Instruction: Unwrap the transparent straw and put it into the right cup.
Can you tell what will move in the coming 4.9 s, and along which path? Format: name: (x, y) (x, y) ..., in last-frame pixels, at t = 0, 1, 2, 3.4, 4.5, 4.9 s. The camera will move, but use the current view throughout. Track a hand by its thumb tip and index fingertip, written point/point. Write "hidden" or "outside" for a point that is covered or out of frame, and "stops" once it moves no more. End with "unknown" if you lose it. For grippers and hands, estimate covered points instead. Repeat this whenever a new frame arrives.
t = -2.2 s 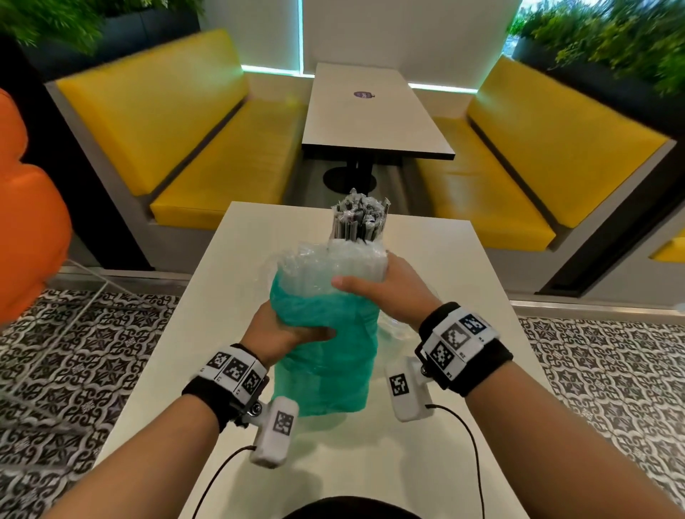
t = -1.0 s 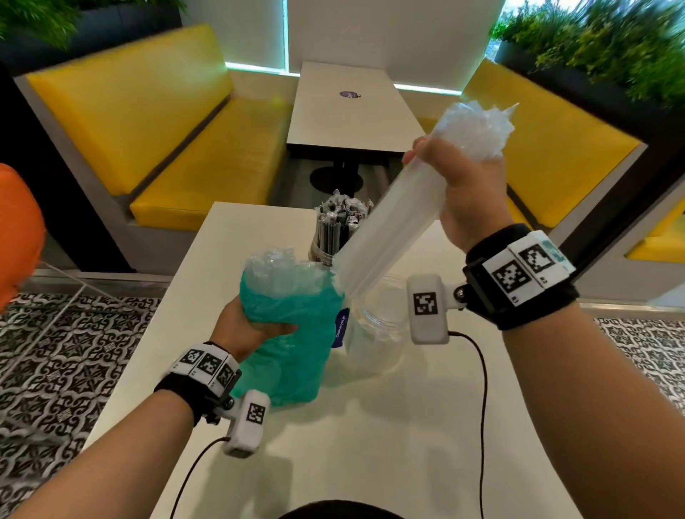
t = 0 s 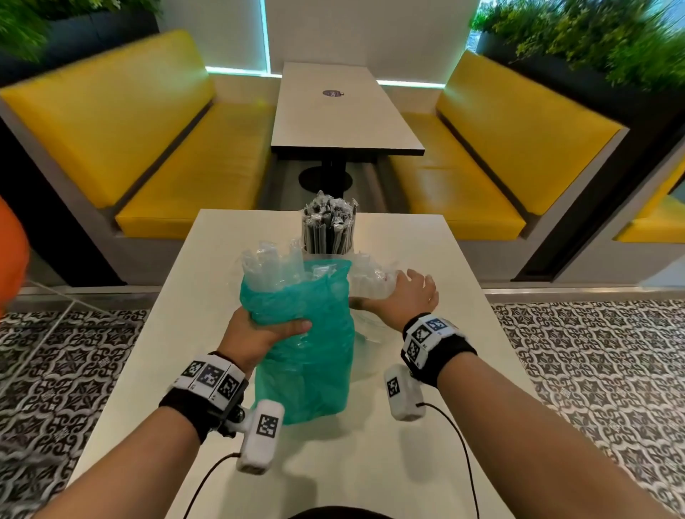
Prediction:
green plastic packaging bag: (305, 342) (299, 370) (304, 384) (304, 353) (314, 343) (306, 334)
bunch of wrapped transparent straws: hidden (303, 312) (303, 329) (421, 225) (401, 280) (386, 290)
large bunch of wrapped transparent straws: hidden hidden hidden (282, 284) (279, 281) (269, 270)
left hand: (312, 333)/(298, 296) (308, 368)/(296, 325) (313, 375)/(302, 329) (303, 341)/(292, 317) (314, 337)/(299, 312) (307, 327)/(290, 301)
right hand: (347, 298)/(392, 272) (317, 345)/(334, 296) (307, 345)/(307, 306) (425, 176)/(435, 166) (368, 271)/(379, 259) (361, 294)/(380, 274)

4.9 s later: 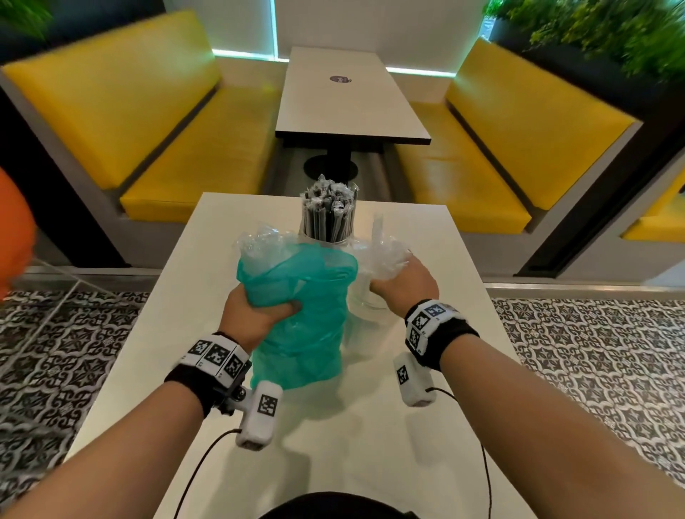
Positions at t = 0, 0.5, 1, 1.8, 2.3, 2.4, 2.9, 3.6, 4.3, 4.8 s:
green plastic packaging bag: (302, 316) (297, 313) (299, 317) (293, 356) (288, 339) (293, 336) (303, 330) (323, 329) (315, 329) (319, 324)
bunch of wrapped transparent straws: (380, 270) (360, 276) (360, 276) (360, 276) (360, 276) (360, 276) hidden hidden hidden hidden
large bunch of wrapped transparent straws: (267, 250) (259, 247) (259, 250) (278, 284) (284, 244) (286, 236) (324, 220) (339, 220) (351, 216) (382, 198)
left hand: (303, 308)/(287, 283) (299, 306)/(283, 279) (299, 309)/(285, 281) (286, 335)/(271, 290) (299, 322)/(286, 273) (302, 319)/(287, 272) (306, 311)/(294, 281) (330, 321)/(318, 264) (312, 301)/(310, 273) (323, 298)/(318, 278)
right hand: (358, 278)/(378, 260) (377, 295)/(409, 229) (356, 297)/(401, 228) (256, 325)/(274, 278) (265, 276)/(273, 249) (260, 284)/(271, 252) (283, 244)/(301, 222) (301, 247)/(315, 227) (313, 233)/(326, 211) (349, 211)/(358, 195)

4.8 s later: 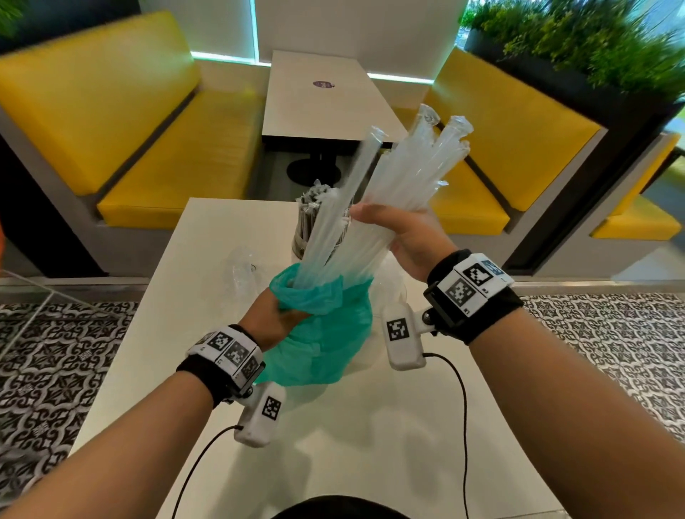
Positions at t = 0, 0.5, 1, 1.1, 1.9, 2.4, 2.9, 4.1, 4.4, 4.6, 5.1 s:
green plastic packaging bag: (323, 327) (327, 337) (324, 350) (318, 347) (310, 325) (316, 317) (315, 318) (314, 314) (314, 310) (314, 307) (312, 304)
large bunch of wrapped transparent straws: (385, 203) (407, 198) (376, 200) (373, 197) (500, 162) (449, 197) (454, 196) (440, 200) (419, 220) (412, 226) (408, 230)
left hand: (327, 302)/(320, 282) (324, 306)/(329, 294) (329, 304)/(333, 294) (321, 299)/(330, 294) (298, 276)/(302, 272) (305, 266)/(307, 264) (302, 268)/(307, 264) (299, 264)/(301, 263) (300, 259)/(304, 257) (299, 258)/(302, 256) (296, 255)/(298, 253)
right hand: (354, 216)/(362, 200) (362, 192)/(379, 182) (345, 196)/(369, 190) (341, 195)/(365, 188) (459, 137)/(474, 142) (394, 191)/(412, 183) (397, 189)/(421, 182) (388, 214)/(419, 195) (372, 236)/(395, 224) (370, 245)/(401, 237) (376, 231)/(399, 227)

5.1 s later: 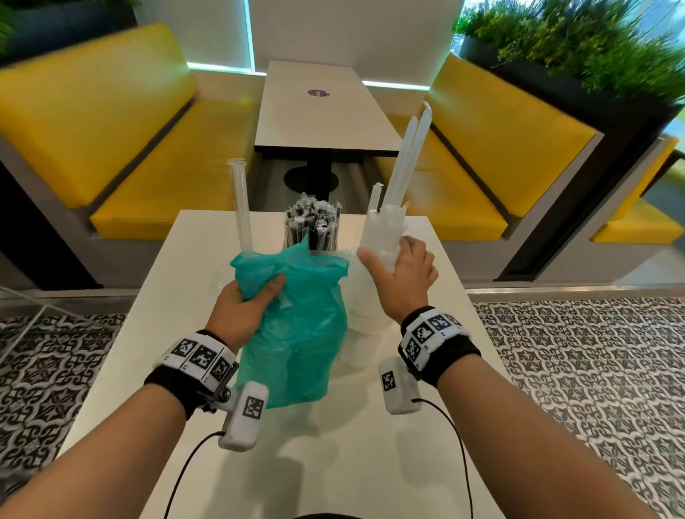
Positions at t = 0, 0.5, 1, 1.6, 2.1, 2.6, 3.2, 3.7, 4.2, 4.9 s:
green plastic packaging bag: (295, 324) (299, 320) (294, 322) (293, 324) (279, 335) (278, 333) (283, 332) (282, 344) (271, 361) (264, 336)
large bunch of wrapped transparent straws: (380, 257) (381, 268) (375, 278) (357, 290) stops
left hand: (278, 273)/(281, 271) (282, 272)/(286, 269) (278, 270)/(281, 269) (275, 274)/(278, 271) (263, 284)/(266, 281) (260, 282)/(264, 280) (263, 284)/(268, 281) (266, 298)/(272, 291) (262, 331)/(266, 320) (241, 308)/(237, 288)
right hand: (360, 248)/(387, 241) (351, 264)/(389, 235) (357, 272)/(383, 241) (392, 250)/(395, 227) (406, 139)/(405, 98) (389, 172)/(391, 147) (362, 243)/(351, 235) (347, 272)/(346, 247) (297, 298)/(285, 308) (323, 311)/(315, 291)

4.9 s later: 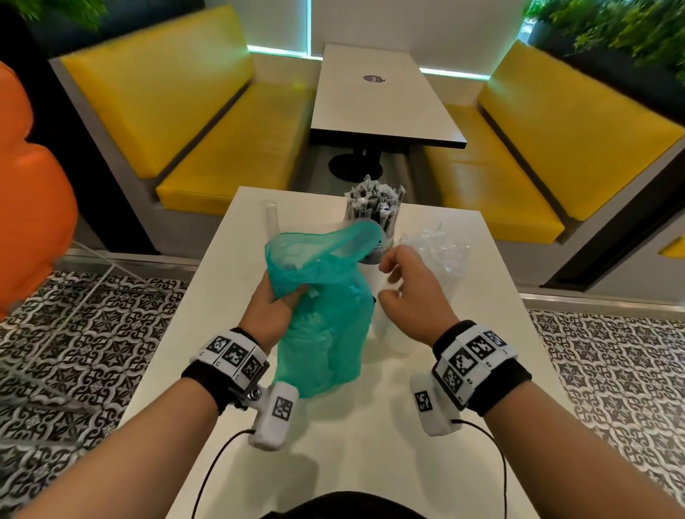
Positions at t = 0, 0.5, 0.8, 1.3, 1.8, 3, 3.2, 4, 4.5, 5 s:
green plastic packaging bag: (323, 307) (323, 290) (326, 279) (316, 291) (324, 312) (344, 285) (344, 286) (349, 283) stops
thin bunch of wrapped transparent straws: hidden hidden (291, 226) (302, 249) (326, 270) (477, 182) (486, 176) (481, 181) (467, 192) (470, 197)
left hand: (306, 279)/(301, 260) (313, 261)/(306, 243) (329, 283)/(334, 269) (311, 292)/(305, 279) (317, 316)/(316, 281) (339, 283)/(337, 273) (339, 283)/(336, 272) (342, 281)/(341, 269) stops
right hand: (385, 289)/(381, 269) (343, 311)/(333, 290) (331, 286)/(327, 267) (349, 246)/(354, 223) (302, 271)/(309, 275) (478, 147)/(475, 161) (485, 137)/(488, 149) (484, 142)/(479, 154) (458, 161)/(455, 170) (461, 164)/(477, 179)

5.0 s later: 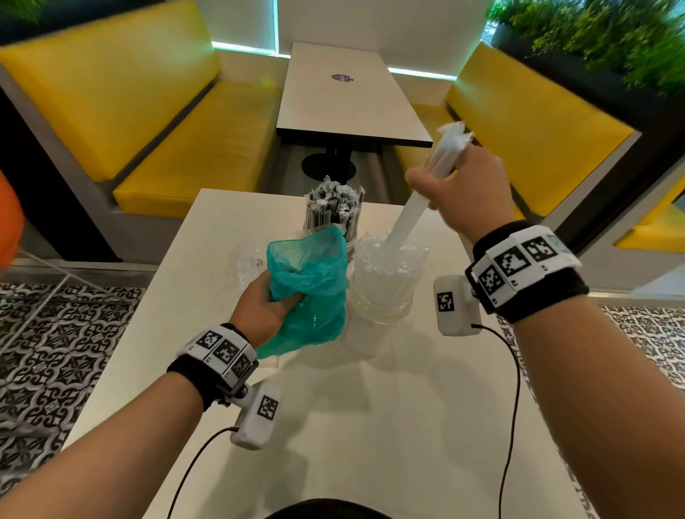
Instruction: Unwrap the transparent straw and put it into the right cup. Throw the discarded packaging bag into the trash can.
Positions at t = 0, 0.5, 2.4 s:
green plastic packaging bag: (309, 289) (296, 289) (113, 366)
thin bunch of wrapped transparent straws: (422, 198) (390, 244) hidden
clear plastic wrapper: (249, 265) (249, 265) (237, 322)
left hand: (303, 285)/(300, 274) (292, 285)/(290, 272) (106, 372)/(104, 351)
right hand: (410, 164)/(429, 180) (366, 237)/(394, 199) (253, 341)/(278, 316)

